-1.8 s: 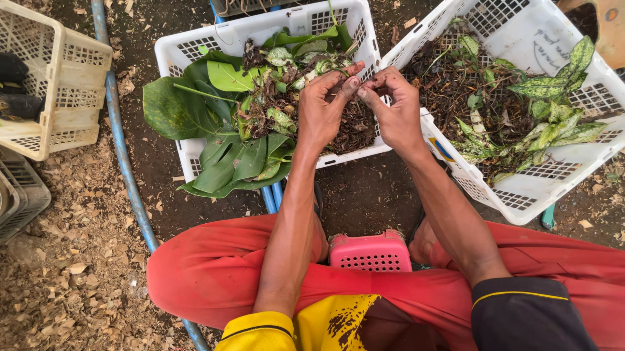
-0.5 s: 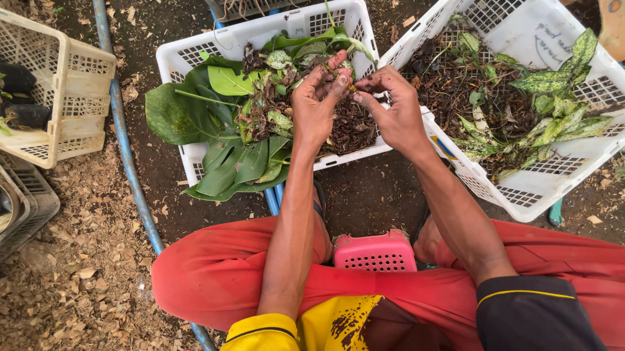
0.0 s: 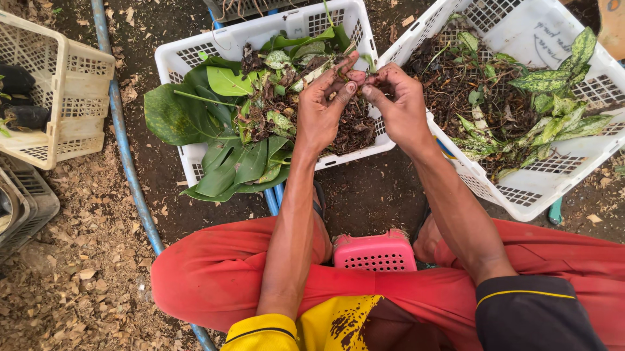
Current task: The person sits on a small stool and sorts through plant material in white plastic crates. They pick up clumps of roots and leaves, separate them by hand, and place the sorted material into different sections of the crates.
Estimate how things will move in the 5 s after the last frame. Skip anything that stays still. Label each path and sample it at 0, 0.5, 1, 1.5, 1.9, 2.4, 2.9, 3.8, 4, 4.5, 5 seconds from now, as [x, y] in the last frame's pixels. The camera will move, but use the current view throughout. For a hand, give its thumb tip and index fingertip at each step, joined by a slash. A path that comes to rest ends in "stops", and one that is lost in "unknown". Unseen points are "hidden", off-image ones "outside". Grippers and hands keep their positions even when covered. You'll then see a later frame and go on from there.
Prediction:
short yellow-stemmed plant cutting: [353, 74] [350, 80] [346, 80] [346, 78] [347, 77] [342, 76] [340, 72] [335, 67] [338, 69] [303, 63] hidden
left hand: [356, 86]/[353, 57] [349, 84]/[348, 55] [339, 76]/[335, 49] [353, 82]/[351, 61] [355, 85]/[356, 62] [349, 78]/[346, 66] [349, 76]/[346, 57] [331, 70]/[330, 47] [334, 72]/[335, 48] [310, 68]/[309, 50] outside
right hand: [363, 90]/[367, 88] [368, 86]/[369, 81] [366, 81]/[370, 76] [370, 80]/[374, 78] [369, 85]/[368, 81] [367, 87]/[369, 85] [373, 85]/[375, 80] [365, 89]/[367, 81] [364, 89]/[369, 84] [358, 121]/[356, 106] [352, 117]/[360, 115]

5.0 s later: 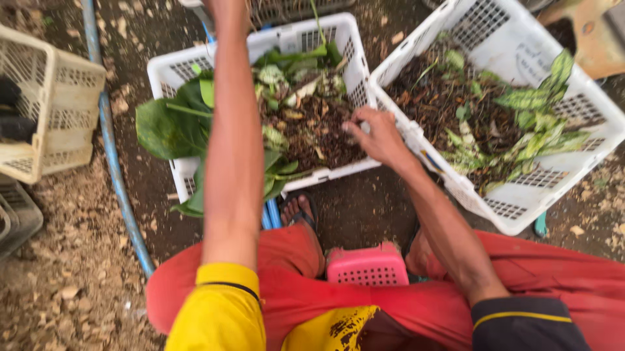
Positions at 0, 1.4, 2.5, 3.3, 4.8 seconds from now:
long-stemmed cutting with one pale leaf: [460, 69] [518, 64] [308, 93] [297, 80] [361, 79]
left hand: outside [405, 75]/[409, 72] [316, 92]/[319, 79] [330, 89]/[330, 70] [360, 101]/[350, 93]
right hand: [346, 124]/[354, 122] [524, 67]/[526, 66] [326, 108]/[332, 104] [343, 100]/[345, 94] [364, 82]/[362, 82]

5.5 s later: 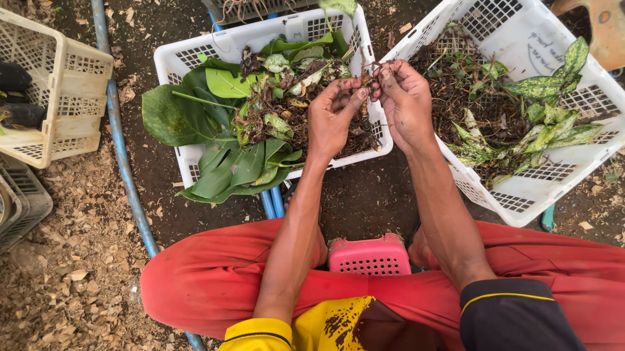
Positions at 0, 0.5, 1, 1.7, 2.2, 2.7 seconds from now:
long-stemmed cutting with one pale leaf: [362, 63] [377, 64] [373, 61] [361, 65] [354, 63] [368, 71]
left hand: [365, 94]/[362, 84] [369, 96]/[368, 86] [371, 96]/[366, 87] [363, 90]/[357, 75] [358, 92]/[351, 70] [373, 99]/[359, 69]
right hand: [384, 71]/[382, 73] [381, 75]/[381, 77] [377, 74]/[383, 75] [372, 76]/[377, 76] [365, 79]/[365, 80] [380, 72]/[380, 72]

